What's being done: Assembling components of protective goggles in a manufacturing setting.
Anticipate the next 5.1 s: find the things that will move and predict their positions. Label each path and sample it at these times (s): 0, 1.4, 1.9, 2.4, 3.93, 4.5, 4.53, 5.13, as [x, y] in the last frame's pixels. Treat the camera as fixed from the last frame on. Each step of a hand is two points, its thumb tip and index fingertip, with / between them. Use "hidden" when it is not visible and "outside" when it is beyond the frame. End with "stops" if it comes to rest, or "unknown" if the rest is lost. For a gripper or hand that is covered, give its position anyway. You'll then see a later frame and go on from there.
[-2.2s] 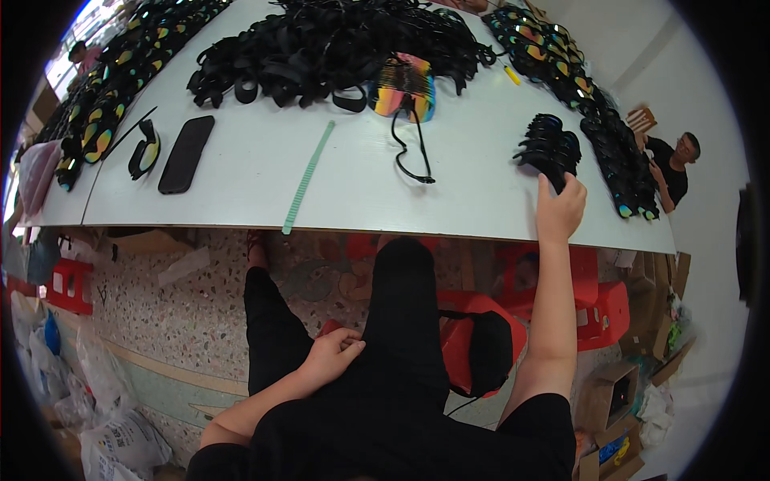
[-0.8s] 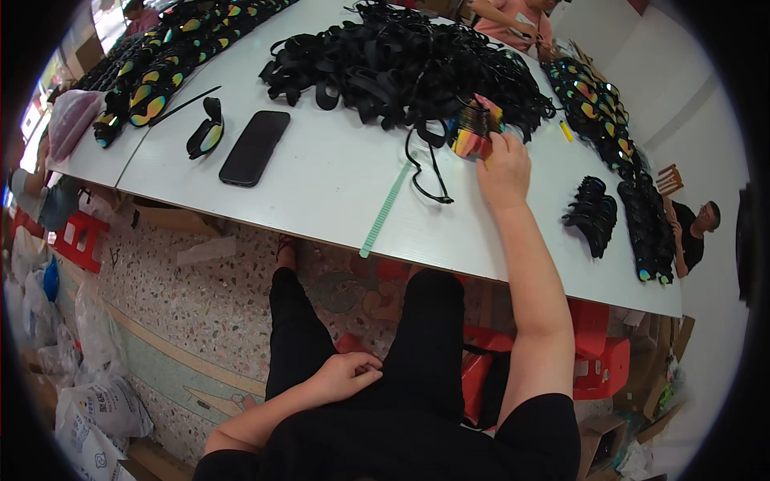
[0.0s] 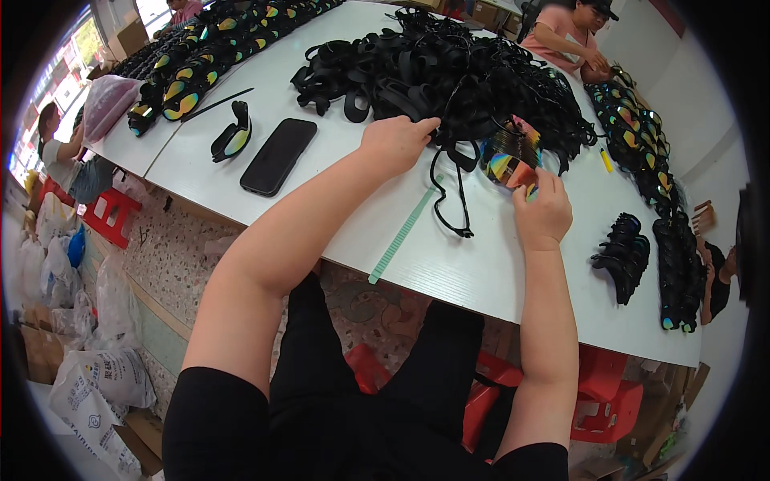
rainbow mirrored goggle lens: [517, 176] [442, 390] [437, 390] [416, 377] [405, 365] [406, 368] [406, 368] [393, 373]
black rubber goggle frame: [433, 130] [379, 373] [372, 378] [381, 349] [387, 367] [389, 370] [389, 371] [382, 374]
left hand: [422, 135]/[425, 124] [379, 331]/[387, 341] [364, 327]/[377, 335] [364, 331]/[374, 327] [382, 349]/[393, 346] [377, 368]/[393, 348] [377, 369]/[393, 349] [378, 399]/[404, 358]
right hand: [527, 186]/[537, 169] [455, 393]/[428, 376] [447, 388]/[420, 375] [419, 385]/[423, 361] [408, 382]/[420, 365] [408, 384]/[421, 366] [408, 385]/[421, 367] [399, 389]/[410, 370]

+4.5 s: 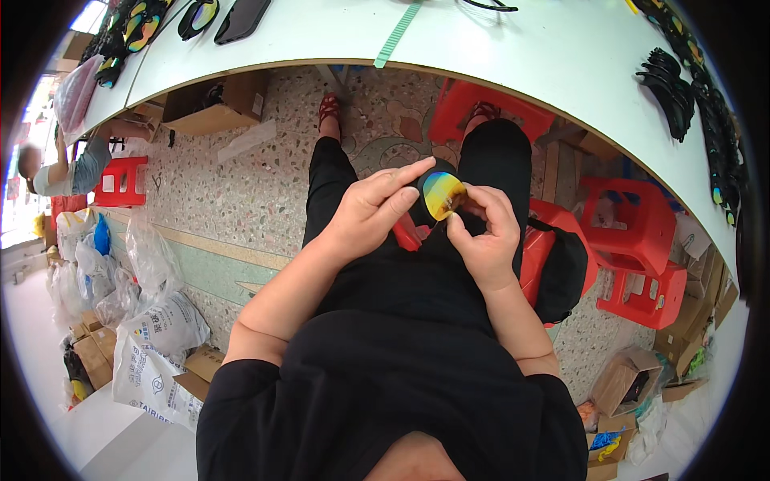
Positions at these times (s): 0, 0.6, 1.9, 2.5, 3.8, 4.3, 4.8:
rainbow mirrored goggle lens: [449, 197] [434, 203] [428, 216] [426, 206] [430, 211] [424, 204] [414, 195]
black rubber goggle frame: [427, 192] [420, 201] [424, 219] [422, 210] [428, 216] [422, 209] [414, 201]
left hand: [411, 191]/[427, 164] [419, 233]/[443, 174] [407, 254]/[429, 191] [409, 230]/[423, 177] [423, 230]/[430, 188] [413, 219]/[414, 183] [400, 205]/[401, 170]
right hand: [453, 215]/[466, 187] [443, 222]/[453, 192] [455, 228]/[447, 189] [448, 222]/[447, 193] [490, 205]/[437, 187] [500, 202]/[450, 190] [502, 211]/[460, 198]

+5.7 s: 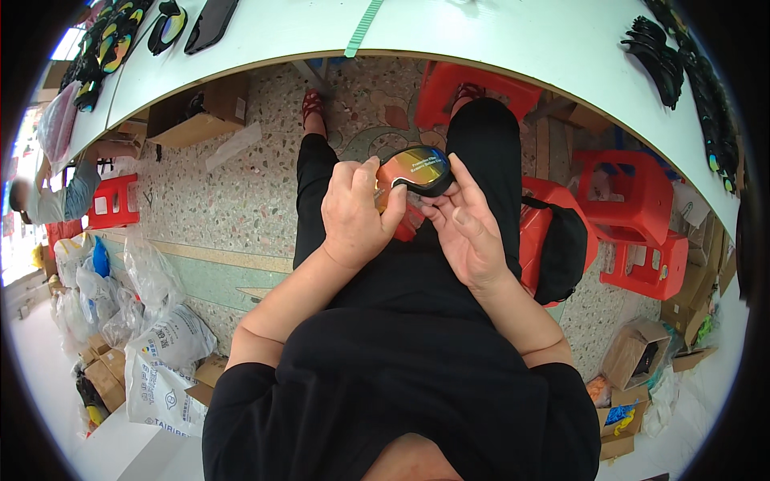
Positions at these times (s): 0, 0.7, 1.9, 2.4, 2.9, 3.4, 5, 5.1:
rainbow mirrored goggle lens: [403, 171] [413, 179] [429, 186] [422, 201] [424, 207] [417, 201] [410, 174] [409, 172]
black rubber goggle frame: [404, 178] [414, 185] [430, 191] [422, 206] [423, 213] [417, 206] [403, 177] [401, 175]
left hand: [398, 188]/[376, 160] [416, 196]/[389, 168] [435, 222]/[404, 173] [414, 216]/[405, 186] [421, 231]/[409, 191] [412, 212]/[406, 179] [424, 197]/[428, 176] [423, 198]/[428, 176]
right hand: [460, 209]/[447, 158] [456, 191]/[449, 196] [430, 200]/[428, 191] [437, 237]/[449, 181] [433, 220]/[435, 189] [425, 229]/[432, 185] [406, 194]/[415, 164] [406, 194]/[414, 164]

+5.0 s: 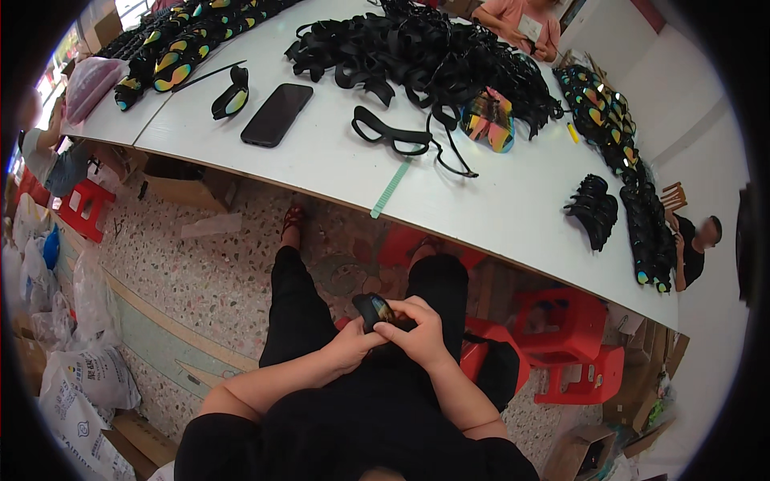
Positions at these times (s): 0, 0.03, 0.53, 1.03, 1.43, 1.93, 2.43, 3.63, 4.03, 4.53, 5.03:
rainbow mirrored goggle lens: [381, 311] [381, 310] [361, 309] [343, 292] [398, 327] [382, 317] [397, 304] [404, 304] [425, 327] [430, 342] [433, 347]
black rubber goggle frame: [375, 313] [375, 311] [357, 313] [335, 295] [390, 327] [374, 317] [390, 305] [397, 306] [424, 330] [428, 346] [432, 351]
thin black goggle rim: [449, 147] [449, 147] [448, 151] [490, 311] [412, 331] [398, 321] [419, 316] [416, 319] [427, 328] [433, 344] [438, 348]
left hand: [390, 331]/[393, 314] [389, 331]/[393, 315] [372, 327]/[377, 320] [360, 314]/[363, 294] [392, 358]/[400, 338] [391, 338]/[394, 322] [403, 327]/[408, 308] [408, 320]/[412, 303] [376, 317]/[377, 311] [434, 338]/[428, 315] [435, 342]/[430, 320]
right hand: [378, 327]/[388, 304] [378, 327]/[387, 304] [460, 182]/[460, 166] [522, 291]/[519, 279] [415, 340]/[408, 330] [401, 334]/[407, 323] [436, 323]/[438, 307] [416, 338]/[410, 333] [456, 325]/[456, 319] [440, 321]/[441, 310] [445, 350]/[451, 344]

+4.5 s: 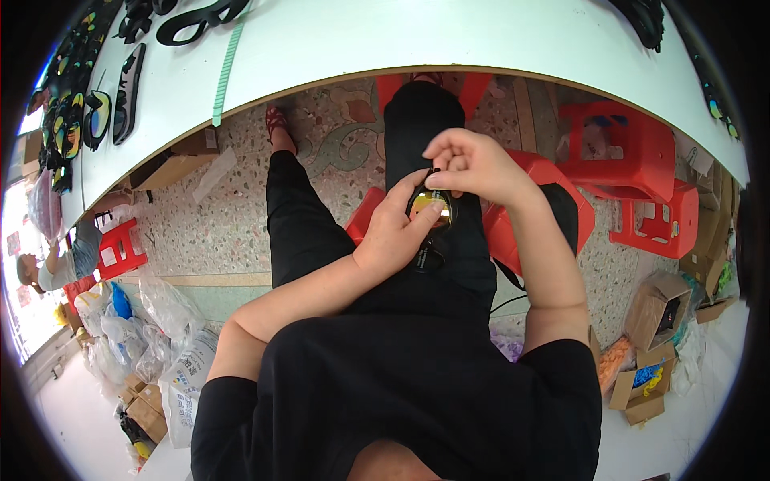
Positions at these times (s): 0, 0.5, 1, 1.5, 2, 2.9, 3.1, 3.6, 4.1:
rainbow mirrored goggle lens: [431, 214] [436, 221] [438, 223] [437, 225] [432, 225] [442, 229] [437, 220] [431, 231] [435, 227]
black rubber goggle frame: [430, 221] [436, 227] [438, 228] [437, 228] [432, 229] [441, 232] [436, 224] [432, 235] [436, 232]
thin black goggle rim: [433, 218] [440, 225] [440, 225] [439, 227] [435, 228] [443, 232] [438, 224] [433, 235] [438, 232]
left hand: [435, 207]/[422, 175] [438, 213]/[428, 180] [441, 223]/[436, 186] [425, 214]/[418, 197] [415, 207]/[412, 200] [434, 202]/[434, 206] [422, 212]/[417, 212] [417, 246]/[402, 236] [425, 238]/[410, 227]
right hand: [434, 183]/[434, 164] [451, 225]/[460, 212] [457, 219]/[455, 197] [450, 215]/[448, 193] [446, 216]/[444, 197] [454, 195]/[468, 200] [453, 209]/[462, 205] [436, 242]/[456, 220] [463, 235]/[468, 193]

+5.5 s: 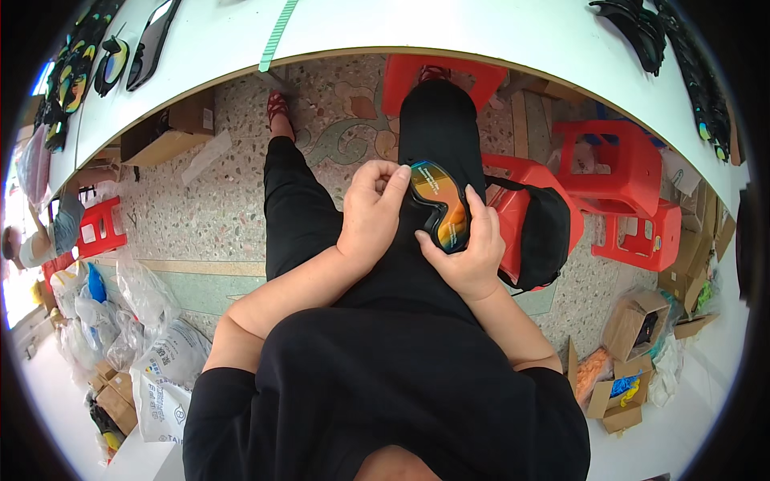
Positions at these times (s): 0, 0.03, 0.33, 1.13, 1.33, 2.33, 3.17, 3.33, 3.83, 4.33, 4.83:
rainbow mirrored goggle lens: [446, 203] [447, 202] [446, 205] [460, 219] [463, 225] [466, 220] [427, 214] [409, 223] [395, 216] [396, 221] [411, 231]
black rubber goggle frame: [443, 207] [443, 205] [443, 209] [460, 222] [463, 227] [464, 222] [422, 218] [407, 229] [402, 223] [404, 227] [413, 237]
thin black goggle rim: [442, 207] [442, 205] [443, 209] [460, 219] [463, 224] [464, 220] [422, 217] [407, 229] [403, 221] [404, 224] [413, 235]
left hand: [400, 168]/[394, 167] [402, 170]/[397, 170] [416, 177]/[411, 170] [455, 196]/[444, 196] [465, 204]/[455, 204] [449, 217]/[434, 209] [407, 234]/[400, 205] [394, 242]/[401, 200] [392, 230]/[388, 201] [399, 236]/[387, 211] [408, 250]/[397, 216]
right hand: [422, 237]/[469, 190] [421, 236]/[468, 190] [446, 223]/[466, 193] [471, 201]/[477, 199] [473, 214]/[474, 204] [455, 235]/[482, 197] [423, 218]/[414, 171] [402, 224]/[388, 186] [418, 250]/[426, 228] [429, 247]/[432, 234] [432, 256]/[434, 244]

